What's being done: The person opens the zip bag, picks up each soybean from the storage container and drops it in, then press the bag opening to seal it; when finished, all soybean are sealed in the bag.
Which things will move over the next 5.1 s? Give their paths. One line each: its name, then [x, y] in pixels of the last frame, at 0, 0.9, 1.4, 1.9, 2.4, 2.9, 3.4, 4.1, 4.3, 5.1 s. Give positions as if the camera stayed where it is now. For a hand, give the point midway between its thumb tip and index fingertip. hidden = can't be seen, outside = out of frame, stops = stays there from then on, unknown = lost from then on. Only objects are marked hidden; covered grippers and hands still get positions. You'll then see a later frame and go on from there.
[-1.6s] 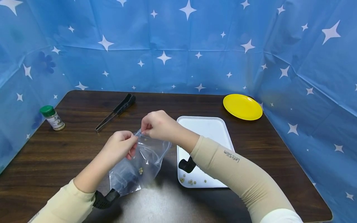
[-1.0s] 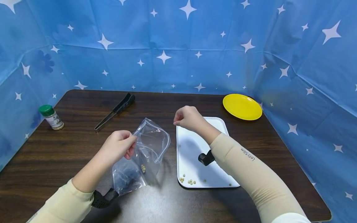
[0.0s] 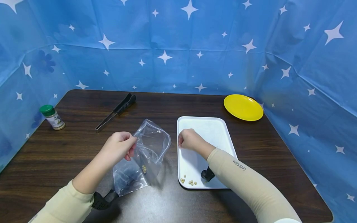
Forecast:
soybean: [180, 147] [147, 121] hidden hidden hidden hidden hidden hidden hidden hidden
soybean: [190, 183] [190, 183] [190, 183] [190, 183] [190, 183] hidden hidden [187, 180] [186, 180] [181, 146]
right hand: [177, 143] [147, 121] [145, 130] [179, 137] [182, 165] [181, 172] [180, 171] [183, 176] [183, 177] [177, 144]

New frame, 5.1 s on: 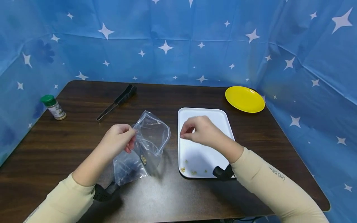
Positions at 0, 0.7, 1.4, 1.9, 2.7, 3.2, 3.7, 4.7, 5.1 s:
soybean: [186, 161] [186, 161] [186, 161] [186, 161] [180, 152] [159, 109] [143, 122] hidden hidden
soybean: [181, 137] [145, 128] hidden hidden hidden hidden hidden hidden hidden
right hand: [178, 136] [145, 126] [177, 129] [179, 155] [177, 149] [158, 110] [143, 121] [193, 150] [199, 165]

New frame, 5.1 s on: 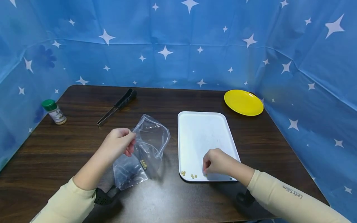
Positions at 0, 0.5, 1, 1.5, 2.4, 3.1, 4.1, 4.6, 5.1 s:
soybean: [205, 173] [204, 175] [199, 158] [154, 121] hidden hidden hidden hidden hidden
soybean: [196, 176] [196, 176] [196, 176] [196, 176] [196, 176] [196, 176] [179, 128] [147, 131] hidden
right hand: [199, 168] [199, 170] [193, 154] [153, 120] [181, 137] [192, 171] [176, 129] [147, 129] [162, 130]

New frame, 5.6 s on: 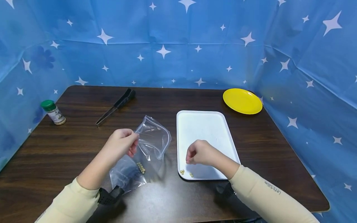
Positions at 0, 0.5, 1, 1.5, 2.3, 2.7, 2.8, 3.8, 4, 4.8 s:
soybean: [191, 173] [189, 173] [189, 174] [191, 164] [151, 118] [143, 128] [144, 128] hidden hidden hidden
soybean: [192, 176] [192, 176] [192, 176] [192, 176] [192, 176] [192, 176] [192, 176] [192, 176] [191, 174] [189, 169]
right hand: [184, 159] [185, 167] [185, 168] [187, 159] [150, 117] [143, 126] [144, 127] [188, 164] [187, 168] [185, 163]

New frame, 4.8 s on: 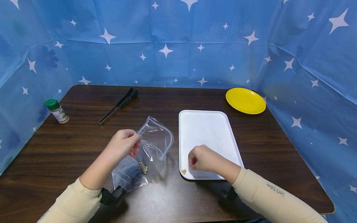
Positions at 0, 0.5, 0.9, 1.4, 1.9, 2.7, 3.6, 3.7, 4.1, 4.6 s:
soybean: [191, 168] [165, 122] [148, 127] hidden hidden hidden hidden hidden hidden hidden
soybean: hidden hidden hidden hidden [184, 170] [184, 170] [175, 125] [171, 117] [150, 124] hidden
right hand: [187, 163] [163, 122] [147, 125] [154, 127] [178, 141] [181, 166] [172, 125] [168, 118] [148, 123] [149, 127]

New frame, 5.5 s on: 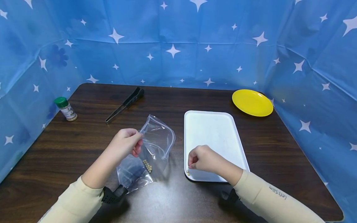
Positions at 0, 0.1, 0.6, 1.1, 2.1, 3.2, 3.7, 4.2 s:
soybean: [187, 172] [188, 171] [188, 173] [187, 166] [166, 121] hidden hidden hidden
right hand: [186, 163] [185, 165] [184, 167] [184, 162] [164, 121] [183, 138] [186, 164] [185, 170]

